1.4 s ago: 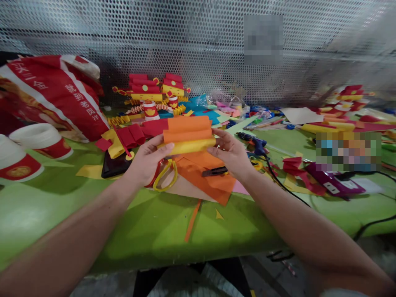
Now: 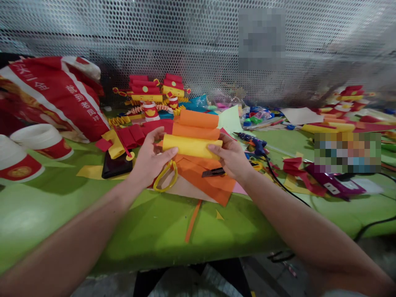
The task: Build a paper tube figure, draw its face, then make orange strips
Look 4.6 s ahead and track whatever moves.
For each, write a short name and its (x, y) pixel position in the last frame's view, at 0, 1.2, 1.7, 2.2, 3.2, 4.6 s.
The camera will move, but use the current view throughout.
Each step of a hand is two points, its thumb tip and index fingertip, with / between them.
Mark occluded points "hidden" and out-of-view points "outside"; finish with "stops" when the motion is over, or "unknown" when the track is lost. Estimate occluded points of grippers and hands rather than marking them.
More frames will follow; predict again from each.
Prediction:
stack of yellow and orange paper tubes: (194, 134) (188, 126) (187, 128) (187, 128) (187, 127) (201, 135)
right hand: (208, 145)/(209, 135) (217, 136)/(214, 138) (211, 142)/(210, 144) (212, 141)/(211, 145) (211, 143)/(212, 146) (210, 145)/(212, 137)

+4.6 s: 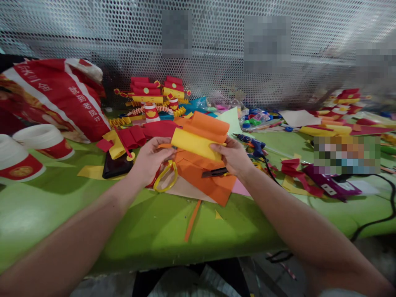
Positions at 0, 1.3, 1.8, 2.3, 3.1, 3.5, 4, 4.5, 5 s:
stack of yellow and orange paper tubes: (200, 136) (231, 114) (214, 125) (199, 138) (205, 164) (205, 170) (208, 174) (209, 159) (205, 164)
scissors with yellow and red handles: (166, 170) (170, 143) (153, 134) (152, 137) (172, 146) (174, 150) (178, 153) (169, 141) (179, 155)
left hand: (174, 151)/(170, 145) (170, 154)/(172, 142) (173, 142)/(168, 136) (175, 147)/(166, 129) (186, 161)/(185, 142) (188, 165)/(189, 147) (193, 168)/(190, 148) (173, 154)/(175, 139) (190, 166)/(188, 141)
right hand: (209, 146)/(211, 138) (232, 128)/(237, 128) (220, 139)/(223, 131) (209, 150)/(208, 139) (214, 147)/(212, 135) (200, 162)/(198, 158) (200, 164)/(199, 163) (207, 150)/(209, 146) (200, 159)/(204, 158)

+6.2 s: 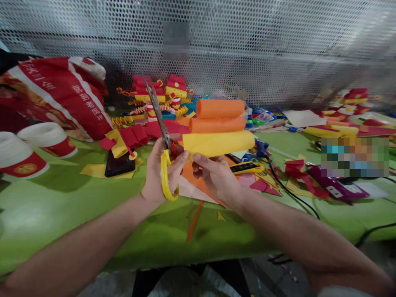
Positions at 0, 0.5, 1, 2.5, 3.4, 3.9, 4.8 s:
stack of yellow and orange paper tubes: (218, 128) (239, 120) (277, 112) (265, 118) stops
scissors with yellow and red handles: (166, 144) (174, 145) (193, 157) stops
left hand: (193, 153)/(182, 140) (181, 152)/(178, 143) (195, 169)/(194, 151) (191, 171)/(199, 159) (190, 167)/(192, 154) (194, 165)/(194, 153) (193, 167)/(196, 151)
right hand: (193, 155)/(198, 161) (206, 143)/(212, 143) (228, 125)/(229, 127) (213, 136)/(216, 136) (213, 137)/(219, 135) (213, 136)/(218, 135) (219, 133)/(219, 133)

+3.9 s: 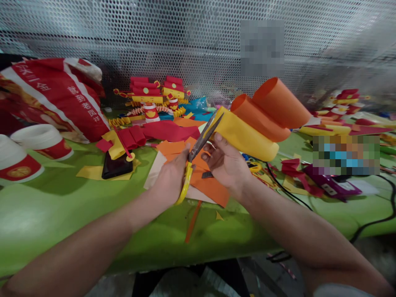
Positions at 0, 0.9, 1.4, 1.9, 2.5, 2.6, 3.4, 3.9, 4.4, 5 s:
stack of yellow and orange paper tubes: (261, 118) (261, 117) (256, 119) (257, 119) (257, 120) (256, 119) (243, 124) (220, 126) (213, 131) (194, 126)
scissors with yellow and red handles: (191, 157) (193, 157) (191, 155) (193, 156) (193, 157) (193, 156) (178, 156) (170, 156) (167, 159) (167, 159)
left hand: (192, 166)/(192, 154) (191, 168)/(194, 152) (188, 167)/(190, 147) (189, 168)/(194, 151) (194, 167)/(197, 158) (194, 167)/(196, 161) unknown
right hand: (210, 137)/(215, 135) (215, 133)/(216, 134) (206, 139)/(212, 139) (206, 139)/(212, 138) (206, 138)/(212, 138) (206, 139)/(212, 137) (202, 142)/(207, 142) (194, 148)/(199, 145) (187, 157)/(192, 153) (214, 134)/(219, 135)

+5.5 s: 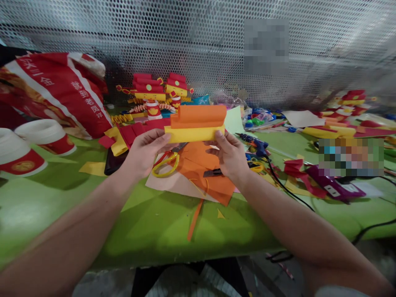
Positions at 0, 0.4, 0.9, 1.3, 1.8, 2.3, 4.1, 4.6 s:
stack of yellow and orange paper tubes: (197, 124) (195, 125) (162, 111) (166, 114) (153, 102) (154, 104) (175, 124) (178, 126)
left hand: (171, 136)/(168, 138) (178, 147)/(178, 143) (157, 125)/(153, 129) (156, 126)/(154, 128) (140, 120)/(143, 119) (147, 124)/(143, 125) (154, 132)/(153, 134) (155, 132)/(154, 136)
right hand: (216, 131)/(213, 137) (218, 129)/(213, 137) (232, 135)/(235, 139) (227, 154)/(227, 155) (228, 155)/(224, 151) (220, 160)/(213, 158) unknown

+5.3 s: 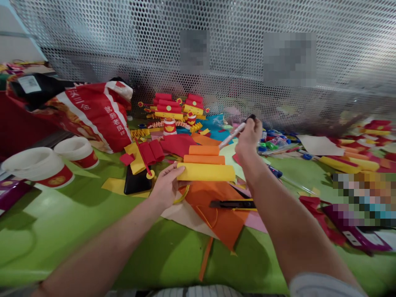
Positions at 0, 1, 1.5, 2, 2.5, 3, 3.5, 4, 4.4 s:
stack of yellow and orange paper tubes: (205, 163) (204, 166) (203, 167) (201, 164) (206, 166) (210, 166) (215, 168) (210, 166) (207, 174)
white marker with black cap: (236, 132) (244, 178) (235, 176) (238, 178) (221, 192) (219, 196) (219, 199) (223, 192) (225, 185)
right hand: (250, 120)/(244, 114) (241, 166)/(239, 169) (227, 172)/(234, 182) (230, 171)/(232, 182) (214, 196)/(210, 191) (211, 205)/(204, 195) (210, 209)/(201, 195) (214, 199)/(210, 192) (220, 186)/(218, 187)

